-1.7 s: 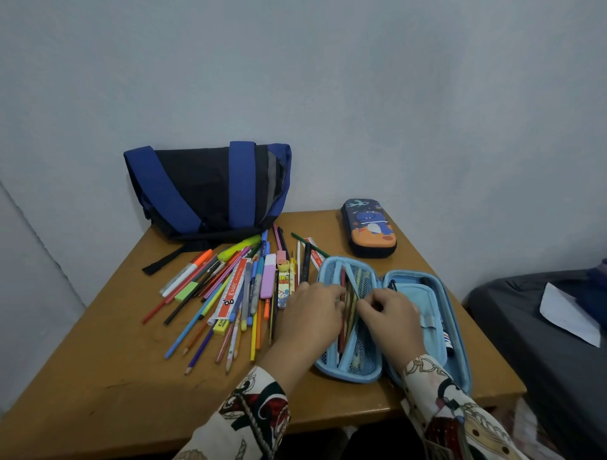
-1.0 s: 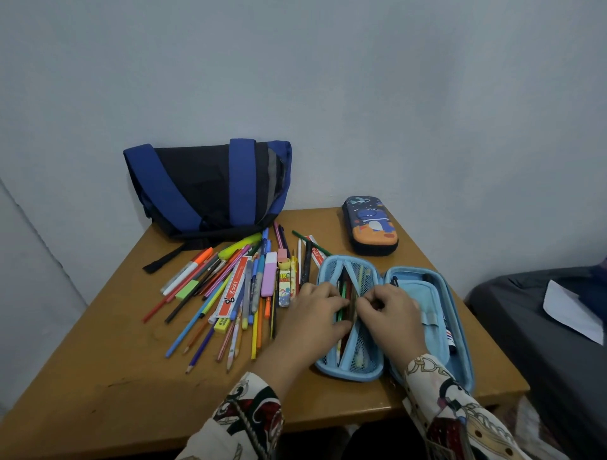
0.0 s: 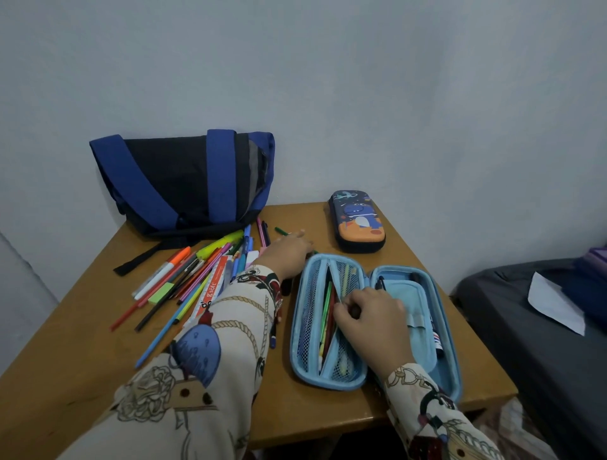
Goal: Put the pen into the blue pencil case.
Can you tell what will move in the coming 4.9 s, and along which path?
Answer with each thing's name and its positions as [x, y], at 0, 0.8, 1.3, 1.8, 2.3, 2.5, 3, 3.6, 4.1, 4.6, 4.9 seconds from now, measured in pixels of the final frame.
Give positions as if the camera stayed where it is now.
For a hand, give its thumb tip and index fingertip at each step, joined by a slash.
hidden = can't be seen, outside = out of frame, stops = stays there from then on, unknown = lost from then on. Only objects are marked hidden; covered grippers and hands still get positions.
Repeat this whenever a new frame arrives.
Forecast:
dark green pencil: [292, 238] [290, 241] [305, 249] [320, 276] [326, 300] [327, 300] [328, 316] stops
red and white ruler: [286, 262] [286, 262] [286, 262] [286, 262] [286, 262] [286, 262] [286, 262] [293, 247] [298, 253] stops
left hand: [302, 257]/[310, 253] [299, 255]/[310, 251] [298, 256]/[296, 256] [323, 291]/[322, 280] [327, 309]/[333, 285] [335, 309]/[339, 301] [297, 261]/[304, 254] [294, 254]/[289, 252] [301, 257]/[293, 253] [309, 257]/[288, 250] [306, 255]/[290, 251]

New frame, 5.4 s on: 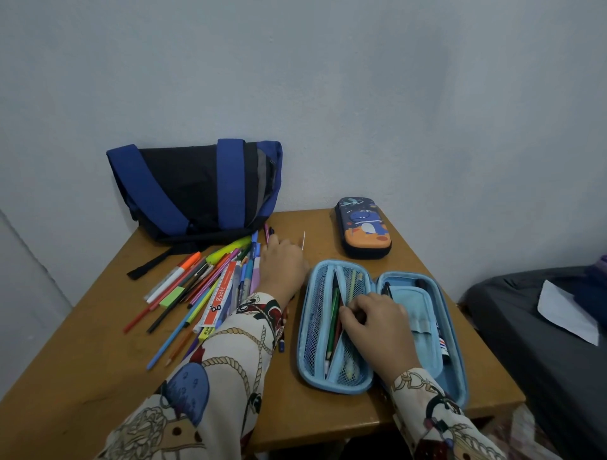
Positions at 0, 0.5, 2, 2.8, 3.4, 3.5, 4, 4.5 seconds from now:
red and white ruler: [303, 248] [317, 258] [395, 254] [399, 271] [399, 283] stops
left hand: [301, 254]/[292, 255] [313, 270]/[307, 277] [389, 263]/[383, 230] [400, 278]/[398, 235] [384, 281]/[407, 265] [380, 276]/[400, 255] [393, 287]/[386, 275] [389, 288]/[389, 274]
right hand: [343, 304]/[351, 322] [342, 305]/[351, 321] [421, 296]/[421, 287] stops

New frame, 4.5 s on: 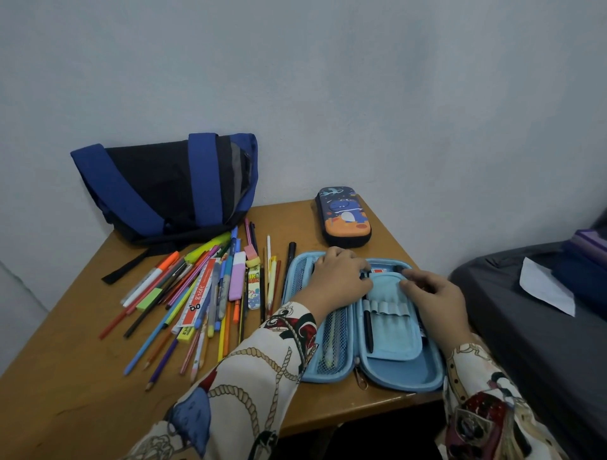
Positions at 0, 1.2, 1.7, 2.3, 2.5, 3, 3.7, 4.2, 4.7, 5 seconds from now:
yellow patterned pen: [272, 281] [272, 281] [272, 281] [271, 273] [271, 271] [264, 265] [314, 291] [315, 296] [314, 311] [314, 311]
left hand: [369, 275]/[369, 261] [278, 281]/[275, 280] [270, 284]/[271, 282] [269, 283]/[266, 286] [268, 282]/[263, 291] [268, 277]/[259, 294] [318, 295]/[323, 291] [317, 305]/[323, 300] [274, 284]/[267, 296] [268, 293]/[264, 301]
right hand: [401, 282]/[400, 271] [361, 275]/[356, 284] [322, 294]/[329, 311] [325, 295]/[332, 310] [326, 295]/[331, 310] [326, 294]/[331, 310] [327, 285]/[331, 307] stops

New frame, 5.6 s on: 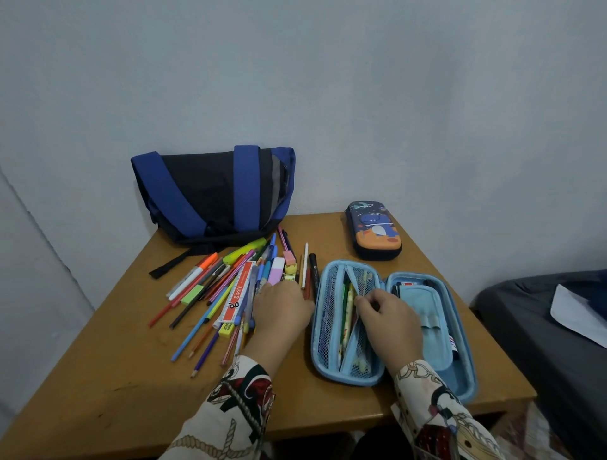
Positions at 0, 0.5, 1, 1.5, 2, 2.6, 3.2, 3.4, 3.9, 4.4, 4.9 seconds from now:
red-brown pencil: [309, 291] [346, 304] [344, 313] [344, 313] [344, 313] [344, 313] hidden hidden hidden hidden hidden
white pencil: [305, 266] [305, 266] [305, 266] [305, 266] [306, 266] [314, 269] [343, 310] [347, 306] [353, 308] hidden hidden
left hand: [308, 297]/[300, 311] [349, 311]/[334, 333] [344, 306]/[341, 292] [309, 281]/[314, 276] [307, 279]/[299, 278] [311, 284]/[308, 298] [333, 337]/[323, 349] [342, 324]/[332, 339] [346, 315]/[352, 299] [349, 320]/[358, 304] [347, 324]/[355, 309]

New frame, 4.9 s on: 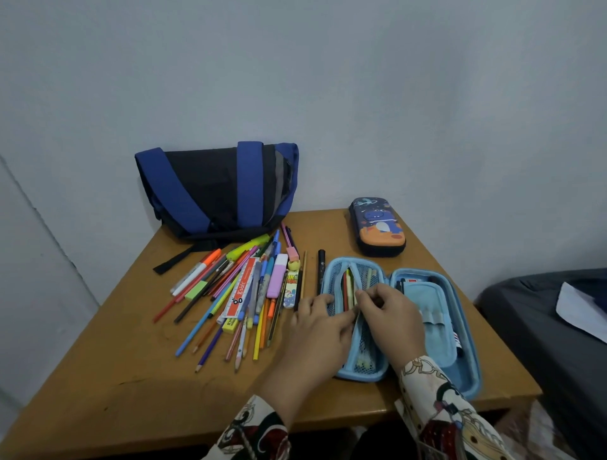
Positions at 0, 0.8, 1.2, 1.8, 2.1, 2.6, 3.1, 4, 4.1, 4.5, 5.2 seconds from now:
tan pencil: [303, 276] [304, 272] [342, 287] [353, 305] [351, 313] [349, 314] [350, 307] hidden hidden hidden hidden
black pencil with blue end: [299, 290] [299, 290] [299, 290] [299, 290] [299, 290] [299, 290] [299, 290] [340, 322] [343, 321] [346, 301] [344, 310]
left hand: [351, 320]/[359, 306] [308, 290]/[300, 296] [336, 308]/[329, 325] [352, 315]/[339, 333] [346, 309]/[333, 302] [336, 304]/[331, 300] [348, 304]/[347, 302] [340, 315]/[330, 329] [346, 314]/[335, 328] [350, 298]/[354, 288] [346, 326]/[349, 294]

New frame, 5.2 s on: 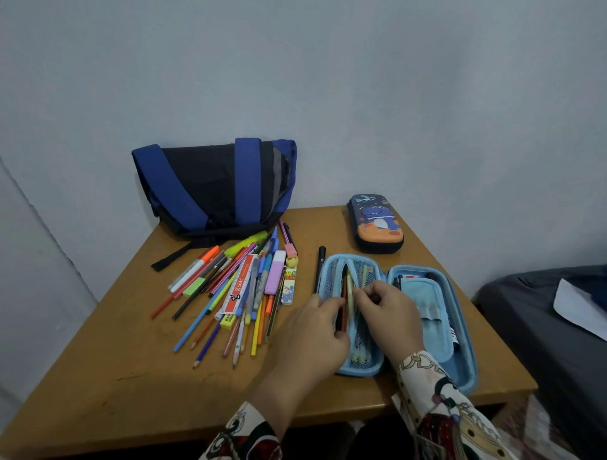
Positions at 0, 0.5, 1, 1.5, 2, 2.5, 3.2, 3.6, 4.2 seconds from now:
yellow cartoon-print eraser: [288, 286] [288, 286] [288, 286] [288, 286] [307, 297] [314, 277] [348, 303] [351, 306] hidden
left hand: [343, 322]/[347, 290] [343, 317]/[340, 307] [341, 338]/[342, 323] [297, 282]/[298, 275] [302, 276]/[296, 274] [317, 266]/[311, 270] [352, 305]/[355, 301] [347, 306]/[359, 299] [293, 262]/[298, 255]
right hand: [357, 287]/[364, 306] [359, 288]/[365, 307] [352, 303]/[355, 301] [356, 302]/[359, 300] [356, 301]/[358, 299] [358, 300]/[359, 296] [359, 300]/[364, 294] stops

